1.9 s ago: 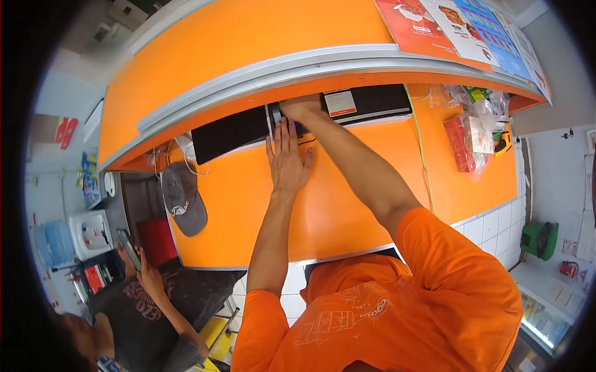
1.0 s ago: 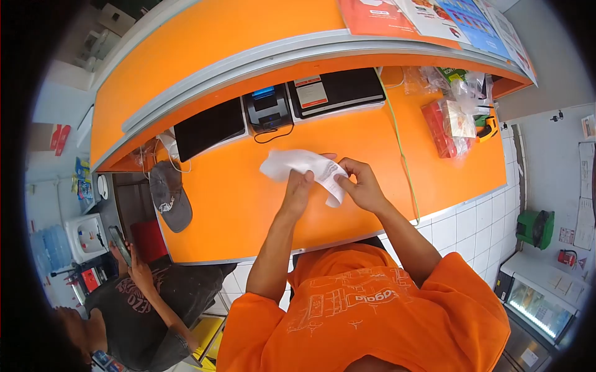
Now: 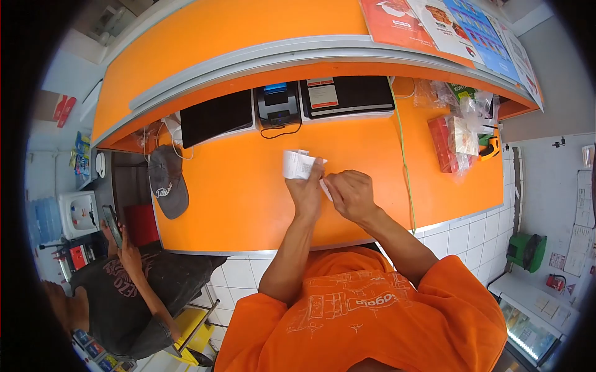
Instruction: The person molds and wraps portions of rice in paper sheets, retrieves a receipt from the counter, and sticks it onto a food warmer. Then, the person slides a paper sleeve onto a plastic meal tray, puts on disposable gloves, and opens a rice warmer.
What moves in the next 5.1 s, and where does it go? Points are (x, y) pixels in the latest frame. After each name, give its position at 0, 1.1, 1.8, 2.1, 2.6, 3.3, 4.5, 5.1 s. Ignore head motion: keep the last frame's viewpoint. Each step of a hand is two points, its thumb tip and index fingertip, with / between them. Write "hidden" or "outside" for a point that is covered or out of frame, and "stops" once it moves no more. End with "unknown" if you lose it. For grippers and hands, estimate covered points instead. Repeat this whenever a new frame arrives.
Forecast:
long white receipt: (298, 165) (256, 170) (255, 189) (275, 193) (476, 298) (501, 340) outside outside
short white receipt stub: (326, 190) (327, 71) (323, 72) (322, 70) (322, 70) hidden hidden hidden
left hand: (317, 160)/(308, 153) (271, 168)/(259, 158) (270, 190)/(257, 180) (295, 200)/(280, 182) (449, 320)/(452, 310) (514, 327)/(514, 326) outside outside
right hand: (330, 179)/(331, 179) (311, 76)/(319, 53) (304, 87)/(325, 52) (311, 114)/(338, 70) (493, 310)/(495, 300) (495, 358)/(497, 356) outside outside

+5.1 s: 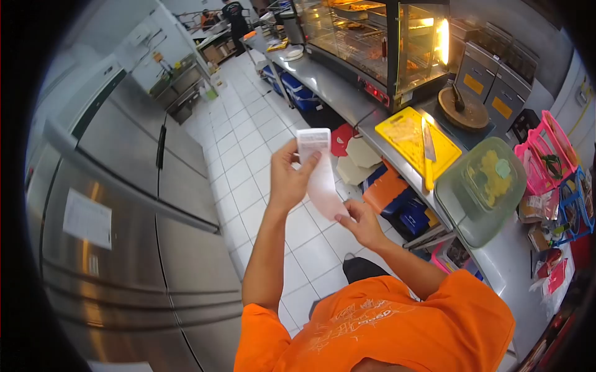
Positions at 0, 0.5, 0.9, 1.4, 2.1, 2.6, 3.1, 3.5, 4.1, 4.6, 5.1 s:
long white receipt: (320, 177) (330, 41) outside outside outside outside hidden hidden hidden hidden hidden
left hand: (318, 154)/(319, 143) (316, 10)/(316, 7) outside outside outside (247, 138)/(247, 139) (225, 106)/(226, 107) (209, 110)/(210, 111) (208, 70)/(209, 72) (213, 73)/(213, 75) (229, 44)/(229, 45)
right hand: (338, 218)/(338, 216) (334, 64)/(336, 65) (344, 20)/(346, 20) (343, 54)/(344, 53) (313, 70)/(314, 70) (266, 75)/(268, 76) (229, 84)/(232, 85) (221, 61)/(222, 61) (219, 55)/(222, 56) (227, 41)/(228, 41) (247, 42)/(248, 43)

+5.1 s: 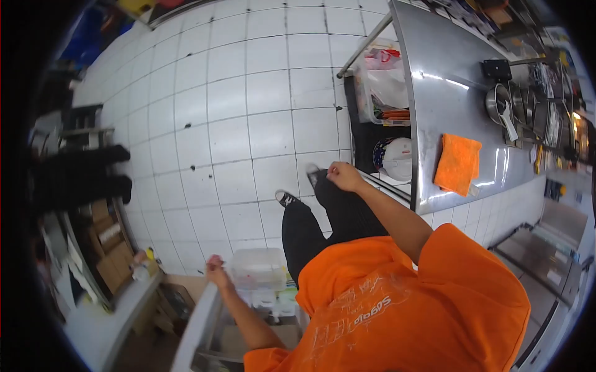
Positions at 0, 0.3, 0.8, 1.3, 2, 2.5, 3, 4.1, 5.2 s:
blue and orange paper meal box: (395, 115) (395, 115) (403, 107) (280, 4) (440, 77) (430, 92) stops
plastic bag of black meal trays: hidden hidden hidden hidden (551, 61) (544, 72) (546, 67) (499, 22) (492, 27)
left hand: (219, 258)/(220, 257) (209, 209)/(210, 211) (206, 185)/(207, 188) outside/(281, 4) (471, 9)/(475, 12) (542, 72)/(534, 70) (538, 60)/(533, 59) (488, 27)/(501, 37) (473, 66)/(464, 59)
right hand: (331, 174)/(332, 171) (378, 125)/(378, 127) (396, 103)/(400, 109) outside (415, 45)/(431, 50) (425, 35)/(435, 44) (442, 25)/(451, 33) (474, 59)/(479, 65) (466, 63)/(466, 64)

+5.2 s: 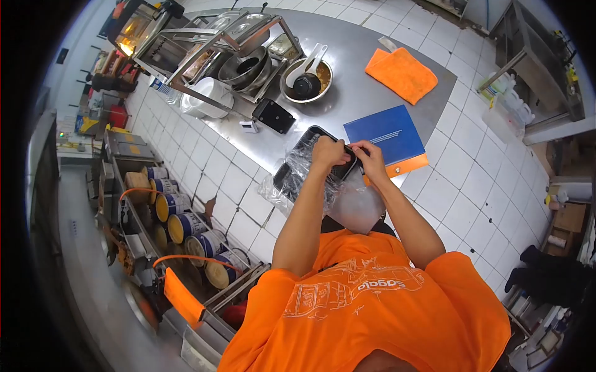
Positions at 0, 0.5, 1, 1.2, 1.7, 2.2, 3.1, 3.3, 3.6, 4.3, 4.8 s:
blue and orange paper meal box: (386, 141) (386, 141) (386, 141) (386, 141) (386, 141) (386, 141) (386, 141) (386, 141) (387, 141) (389, 142) (518, 110)
plastic bag of black meal trays: (305, 170) (309, 172) (314, 169) (313, 170) (310, 171) (308, 173) (317, 181) (304, 178) stops
black compartment meal tray: hidden hidden hidden hidden hidden hidden (311, 161) (337, 149) (373, 141) (441, 218) (533, 176)
left hand: (342, 140)/(344, 152) (341, 144)/(334, 154) (338, 144)/(335, 154) (338, 144)/(338, 151) (341, 145)/(342, 153) (340, 146)/(342, 152) (325, 154)/(323, 164) (364, 155)/(356, 160) (412, 185)/(409, 175) (408, 160)/(407, 134) (529, 87)/(535, 68)
right hand: (353, 148)/(350, 146) (353, 151)/(348, 148) (352, 153)/(345, 144) (352, 153)/(344, 143) (353, 154)/(346, 145) (352, 155)/(344, 145) (344, 161)/(338, 143) (343, 158)/(339, 139) (411, 140)/(415, 124) (457, 204)/(455, 177) (534, 163)/(532, 140)

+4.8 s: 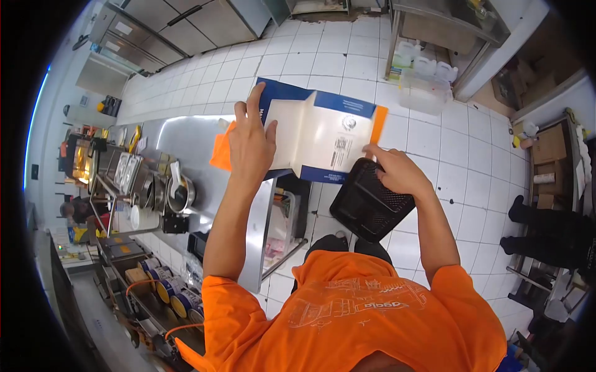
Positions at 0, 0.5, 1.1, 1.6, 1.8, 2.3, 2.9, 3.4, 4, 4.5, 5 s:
blue and orange paper meal box: (315, 133) (299, 15) outside (202, 61) (176, 54) (139, 49) (113, 96) (109, 132) (107, 137) stops
black compartment meal tray: (372, 201) (341, 45) (265, 29) (217, 27) (190, 31) (151, 50) (121, 98) (112, 128) (112, 134) stops
left hand: (268, 120)/(258, 91) (266, 17)/(254, 6) (232, 12)/(225, 11) (200, 70)/(202, 74) (174, 69)/(176, 71) (138, 55)/(135, 56) (116, 99)/(115, 103) (116, 128)/(113, 132) stops
right hand: (374, 180)/(353, 155) (344, 28)/(343, 26) (261, 14)/(258, 17) (204, 30)/(205, 33) (180, 29)/(181, 33) (147, 48)/(147, 50) (119, 97)/(120, 97) (113, 126)/(110, 131) (114, 130)/(113, 136) (118, 119)/(115, 124) (114, 122)/(114, 124)

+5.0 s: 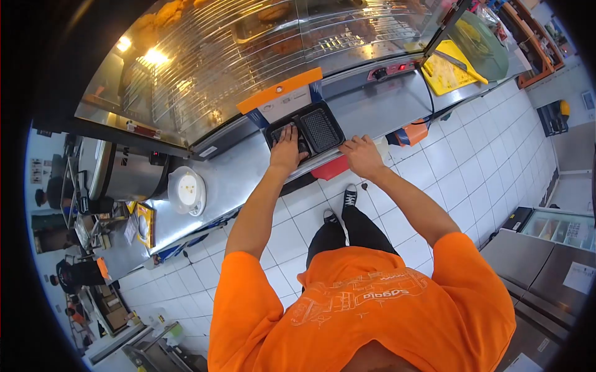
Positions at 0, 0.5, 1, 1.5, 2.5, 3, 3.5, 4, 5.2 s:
clear disposable plastic glove: (444, 73) (444, 73) (444, 73) (447, 61) (412, 122) (363, 271) (360, 317) (377, 330) (392, 311)
left hand: (306, 155)/(294, 127) (306, 153)/(294, 125) (301, 151)/(291, 121) (370, 107)/(362, 93) (413, 125)/(411, 126) (377, 290)/(372, 299) (359, 344)/(325, 328) (378, 361)/(346, 325) (385, 357)/(367, 285)
right hand: (349, 159)/(344, 153) (354, 145)/(347, 138) (452, 81)/(451, 77) (451, 49)/(449, 50) (449, 105)/(445, 97) (370, 249)/(370, 248) (383, 334)/(381, 341) (407, 342)/(406, 352) (411, 343)/(405, 351)

